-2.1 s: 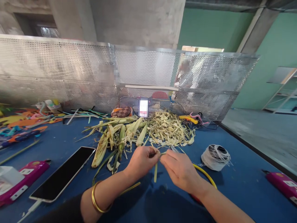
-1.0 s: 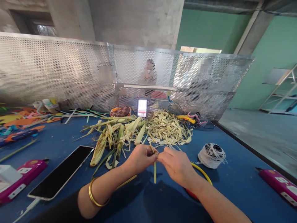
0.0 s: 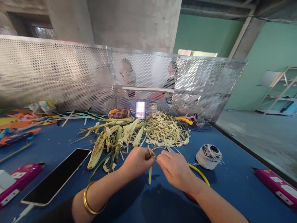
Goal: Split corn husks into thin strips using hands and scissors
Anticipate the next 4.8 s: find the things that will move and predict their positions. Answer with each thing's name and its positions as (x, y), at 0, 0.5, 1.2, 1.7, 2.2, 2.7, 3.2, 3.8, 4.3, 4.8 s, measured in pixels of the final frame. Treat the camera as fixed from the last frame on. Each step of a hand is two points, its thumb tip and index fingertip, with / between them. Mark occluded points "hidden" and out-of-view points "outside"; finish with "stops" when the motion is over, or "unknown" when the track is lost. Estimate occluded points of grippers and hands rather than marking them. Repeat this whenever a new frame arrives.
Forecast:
tied bundle of thin corn husk strips: (152, 157) (153, 153) (156, 157) (159, 173) (151, 153) (159, 164) (152, 158) (153, 154) (160, 173) (152, 154)
left hand: (153, 160)/(151, 165) (156, 150)/(155, 151) (160, 156)/(158, 155) (161, 174)/(159, 165) (155, 152)/(153, 153) (166, 166)/(162, 161) (154, 160)/(153, 164) (157, 152)/(155, 154) (166, 176)/(162, 171) (154, 155)/(153, 156)
right hand: (160, 161)/(161, 170) (158, 155)/(160, 162) (157, 156)/(161, 164) (161, 156)/(165, 164) (158, 159)/(160, 167) (159, 155)/(164, 162) (159, 160)/(161, 168) (156, 158)/(159, 166) (158, 157)/(164, 163) (160, 156)/(160, 163)

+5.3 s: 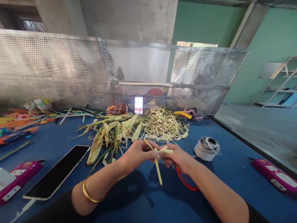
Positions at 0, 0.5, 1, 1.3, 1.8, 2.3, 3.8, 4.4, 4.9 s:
tied bundle of thin corn husk strips: (156, 154) (153, 162) (154, 151) (151, 150) (156, 159) (152, 148) (157, 160) (150, 146) (154, 158)
left hand: (162, 154)/(159, 152) (155, 163)/(155, 165) (160, 149)/(158, 150) (154, 150)/(154, 152) (162, 161)/(159, 154) (154, 145)/(153, 146) (160, 160)/(160, 159) (152, 145)/(151, 146) (159, 160)/(158, 157)
right hand: (156, 153)/(159, 157) (158, 153)/(160, 161) (156, 151)/(158, 156) (156, 151)/(158, 158) (157, 150)/(162, 155) (155, 152)/(151, 149) (163, 140)/(165, 148) (157, 157)/(161, 165) (160, 147)/(164, 153)

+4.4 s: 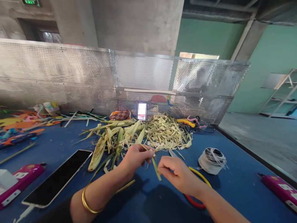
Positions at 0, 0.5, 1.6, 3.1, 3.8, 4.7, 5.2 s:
tied bundle of thin corn husk strips: (153, 154) (158, 168) (156, 169) (155, 159) (157, 164) (148, 152) (146, 152)
scissors with red and yellow handles: (193, 181) (193, 181) (193, 181) (193, 181) (193, 181) (185, 170) (188, 168)
left hand: (155, 153)/(155, 154) (163, 170)/(161, 167) (159, 168)/(156, 164) (158, 157)/(156, 155) (160, 163)/(155, 157) (151, 149)/(147, 153) (149, 148)/(146, 152)
right hand: (160, 167)/(165, 175) (164, 156)/(167, 163) (161, 165)/(164, 172) (162, 155)/(162, 160) (157, 158)/(160, 161) (200, 190)/(187, 172) (193, 184)/(188, 165)

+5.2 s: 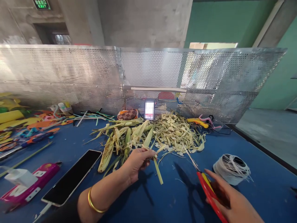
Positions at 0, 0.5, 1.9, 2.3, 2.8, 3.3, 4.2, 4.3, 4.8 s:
tied bundle of thin corn husk strips: (155, 157) (150, 150) (158, 158) (160, 163) (160, 165) (160, 166) (155, 150) (151, 146) (151, 146)
scissors with red and yellow handles: (203, 178) (185, 174) (186, 171) (185, 171) (183, 178) (183, 180) (191, 172) (190, 177) (185, 174)
left hand: (158, 153)/(154, 157) (153, 147)/(150, 152) (161, 152)/(161, 158) (164, 158)/(163, 163) (164, 159)/(164, 166) (165, 161)/(166, 167) (159, 151)/(155, 149) (155, 146)/(152, 145) (154, 145)/(152, 144)
right hand: (207, 195)/(201, 172) (181, 186)/(175, 169) (179, 173)/(174, 165) (182, 175)/(173, 167) (177, 185)/(174, 185) (176, 190)/(178, 191) (186, 180)/(179, 164) (185, 185)/(177, 168) (180, 184)/(175, 167)

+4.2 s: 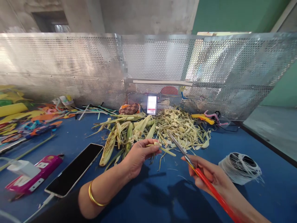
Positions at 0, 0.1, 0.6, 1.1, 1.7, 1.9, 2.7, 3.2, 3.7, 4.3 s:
tied bundle of thin corn husk strips: (158, 146) (154, 142) (154, 142) (155, 142) (153, 141) (153, 142) (156, 146) (155, 145) (155, 142) (157, 144)
scissors with red and yellow handles: (196, 170) (194, 175) (189, 172) (190, 172) (192, 168) (184, 173) (179, 172) (185, 170) (188, 170) (188, 170)
left hand: (161, 147)/(158, 144) (158, 142)/(155, 141) (157, 141)/(154, 140) (158, 142)/(155, 141) (157, 141)/(152, 140) (157, 141)/(152, 141) (159, 146)/(155, 146) (158, 146)/(155, 144) (158, 145)/(154, 144) (157, 148)/(157, 148)
right hand: (191, 178)/(183, 161) (190, 183)/(181, 165) (183, 182)/(178, 164) (182, 179)/(178, 164) (185, 177)/(182, 160) (180, 182)/(177, 166) (174, 179)/(172, 163) (178, 175)/(179, 161) (184, 176)/(182, 156) (185, 176)/(184, 157)

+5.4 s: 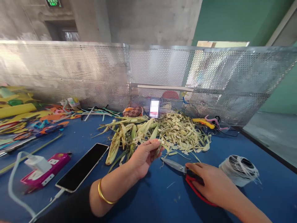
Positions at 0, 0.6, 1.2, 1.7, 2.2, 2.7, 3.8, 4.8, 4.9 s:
tied bundle of thin corn husk strips: (160, 144) (166, 151) (170, 159) (170, 159) hidden hidden hidden hidden hidden
scissors with red and yellow handles: (188, 174) (194, 182) stops
wide tapered corn husk: (154, 133) (154, 133) (154, 133) (154, 133) (154, 133) (155, 134) (177, 157) (182, 150) (183, 149)
clump of pale green corn husks: (145, 129) (145, 129) (145, 129) (145, 129) (145, 129) (145, 129) (145, 129) (151, 122) (151, 121)
left hand: (161, 143)/(158, 142) (166, 148)/(163, 151) (172, 163)/(170, 167) (174, 160)/(169, 167) unknown
right hand: (195, 177)/(186, 167) (165, 151)/(166, 153) (168, 156)/(170, 159) (170, 156)/(172, 163) (194, 136)/(188, 137) (171, 160)/(168, 154) (174, 153)/(175, 156) (181, 148)/(182, 152) (182, 148)/(183, 152)

